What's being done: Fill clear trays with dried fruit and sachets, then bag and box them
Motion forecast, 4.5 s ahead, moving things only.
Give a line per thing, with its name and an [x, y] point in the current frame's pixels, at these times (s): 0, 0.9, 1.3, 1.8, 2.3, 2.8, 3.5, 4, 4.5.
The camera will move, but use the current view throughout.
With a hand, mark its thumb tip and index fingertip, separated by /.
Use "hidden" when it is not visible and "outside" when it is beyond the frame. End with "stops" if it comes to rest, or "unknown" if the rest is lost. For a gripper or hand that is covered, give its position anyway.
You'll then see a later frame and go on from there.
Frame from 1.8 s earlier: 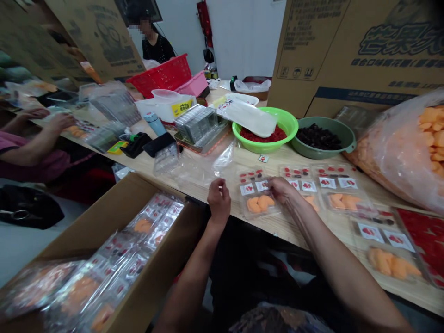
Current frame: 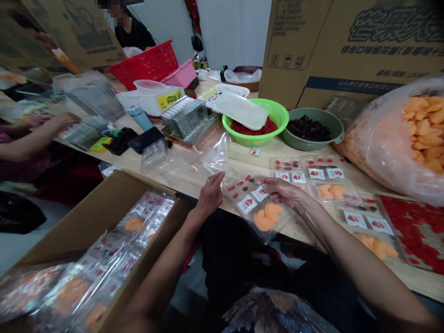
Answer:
clear tray of dried fruit and sachets: [258, 204] [256, 210] [256, 219] [257, 212] [257, 206] [251, 199] [243, 193] [240, 181] [241, 179]
clear plastic bag: [215, 157] [219, 165] [216, 163] [223, 167] [228, 167] [236, 175] [238, 182] [240, 177] [240, 176]
left hand: [218, 187]/[226, 172] [218, 197]/[227, 185] [218, 187]/[227, 179] [226, 197]/[234, 184] [229, 199]/[240, 187] [252, 233]/[261, 204] [254, 220]/[253, 216] [239, 199]/[239, 193] [244, 200]/[246, 191]
right hand: [263, 194]/[256, 186] [248, 192]/[248, 188] [245, 195]/[239, 187] [248, 192]/[242, 176] [253, 185]/[246, 172] [250, 182]/[251, 176] [249, 183]/[243, 180] [249, 205]/[238, 204] [254, 213]/[245, 213]

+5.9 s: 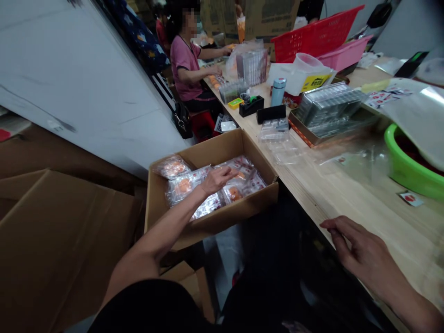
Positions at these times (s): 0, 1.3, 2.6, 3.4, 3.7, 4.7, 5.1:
clear tray of dried fruit and sachets: hidden outside [390, 241] [396, 241] stops
clear plastic bag: hidden hidden [360, 164] [366, 170] [374, 173] [401, 205] [401, 192]
left hand: [229, 176]/[238, 173] [300, 175]/[311, 174] [342, 177]/[335, 178] [370, 178]/[346, 169] [338, 177]/[356, 163] [371, 223]/[426, 228] [382, 223]/[380, 196]
right hand: [333, 234]/[322, 228] outside [410, 267]/[398, 248] [364, 183]/[361, 191] [368, 193]/[359, 193] outside/[441, 230] [424, 205]/[410, 196]

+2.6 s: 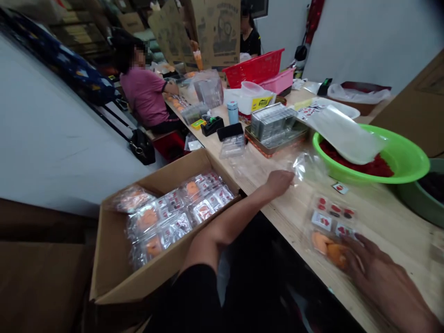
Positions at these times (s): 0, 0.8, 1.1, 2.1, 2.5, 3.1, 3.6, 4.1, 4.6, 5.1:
clear tray of dried fruit and sachets: [332, 231] [334, 230] [334, 230] [334, 230] [334, 230] [334, 230] [334, 230] [340, 233] [346, 237] outside
clear plastic bag: [302, 168] [299, 175] [306, 176] [322, 201] [320, 190] [297, 185] [300, 192] [292, 184] [314, 178] [319, 185]
left hand: [293, 181]/[289, 183] [300, 183]/[286, 176] [283, 184]/[291, 171] [306, 221]/[335, 218] [314, 220]/[305, 198] [282, 197]/[292, 194] [291, 218]/[304, 222] [295, 212]/[310, 199] [296, 191]/[313, 175] [326, 211]/[341, 208]
right hand: [347, 251]/[339, 236] [300, 186]/[302, 193] [307, 194]/[301, 194] [360, 226]/[351, 215] [336, 198]/[327, 192] [313, 205]/[305, 198] [330, 216]/[324, 202] unknown

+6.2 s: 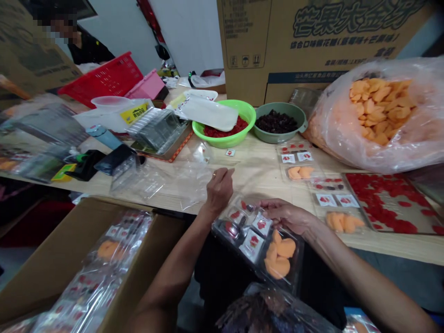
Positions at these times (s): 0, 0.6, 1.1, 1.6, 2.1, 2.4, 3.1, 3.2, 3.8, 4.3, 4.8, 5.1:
clear tray of dried fruit and sachets: [258, 242] [266, 236] [271, 221] [272, 225] [262, 211] [254, 208] [240, 195] [234, 191] [236, 182] [195, 219] [130, 278] [170, 246]
clear plastic bag: [222, 168] [231, 175] [226, 170] [231, 174] [235, 180] [238, 182] [241, 187] [237, 185] [241, 179] [229, 197] [196, 224] [214, 209]
left hand: [230, 176]/[235, 172] [223, 186]/[240, 177] [225, 193]/[242, 177] [223, 200]/[248, 186] [239, 207]/[252, 192] [237, 222]/[254, 199] [253, 222]/[253, 214] [249, 215]/[246, 206] [246, 203]/[249, 198] [222, 219]/[230, 214] [184, 240]/[184, 234] [202, 215]/[207, 221]
right hand: [262, 220]/[255, 215] [267, 213]/[258, 205] [272, 207]/[268, 202] [272, 209]/[265, 202] [264, 197]/[261, 192] [259, 192]/[255, 183] [250, 192]/[246, 188] [247, 197]/[243, 195] [258, 219]/[247, 220] [239, 222]/[236, 223] [205, 261]/[185, 265] [213, 243]/[203, 244]

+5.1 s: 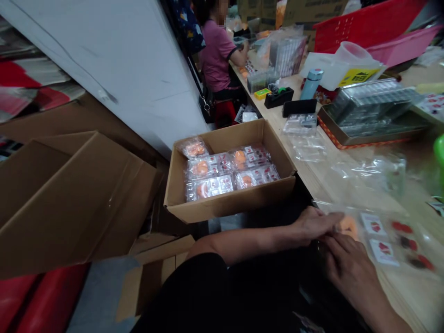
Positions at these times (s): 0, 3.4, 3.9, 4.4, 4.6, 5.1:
clear tray of dried fruit and sachets: [375, 239] [251, 143] [249, 140] [249, 132] [249, 140] [252, 138]
clear plastic bag: [375, 239] [251, 143] [249, 140] [249, 132] [249, 140] [252, 138]
left hand: [343, 220]/[338, 228] [247, 157]/[243, 157] [250, 161]/[243, 162] unknown
right hand: [329, 251]/[317, 238] [256, 140]/[254, 137] [253, 136]/[251, 136] [254, 131]/[249, 128] [253, 136]/[250, 135] [264, 137]/[256, 120]

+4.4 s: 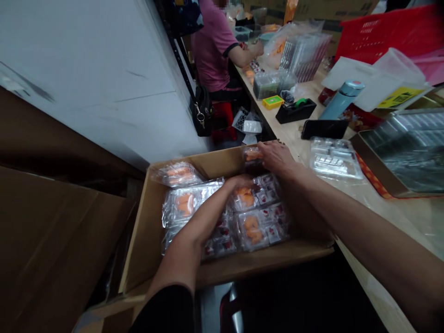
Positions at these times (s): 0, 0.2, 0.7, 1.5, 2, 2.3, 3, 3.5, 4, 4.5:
clear tray of dried fruit and sachets: [262, 227] [262, 227] [262, 227] [262, 227] [262, 227] [269, 218] [274, 176] [259, 161] stops
clear plastic bag: [262, 227] [262, 227] [262, 227] [262, 227] [262, 227] [269, 218] [274, 176] [259, 161] stops
clear tray of dried fruit and sachets: [257, 154] [255, 164] [262, 165] [267, 167] [267, 167] [267, 167] [264, 161] hidden hidden hidden
clear plastic bag: [257, 154] [255, 164] [262, 165] [267, 167] [267, 167] [267, 167] [264, 161] hidden hidden hidden
right hand: [266, 157]/[259, 152] [264, 163]/[259, 160] [281, 169]/[271, 144] outside outside/[367, 312] [313, 261]/[302, 232] [304, 187]/[297, 181] [261, 164]/[261, 164] [275, 180]/[271, 154] [287, 213]/[281, 205]

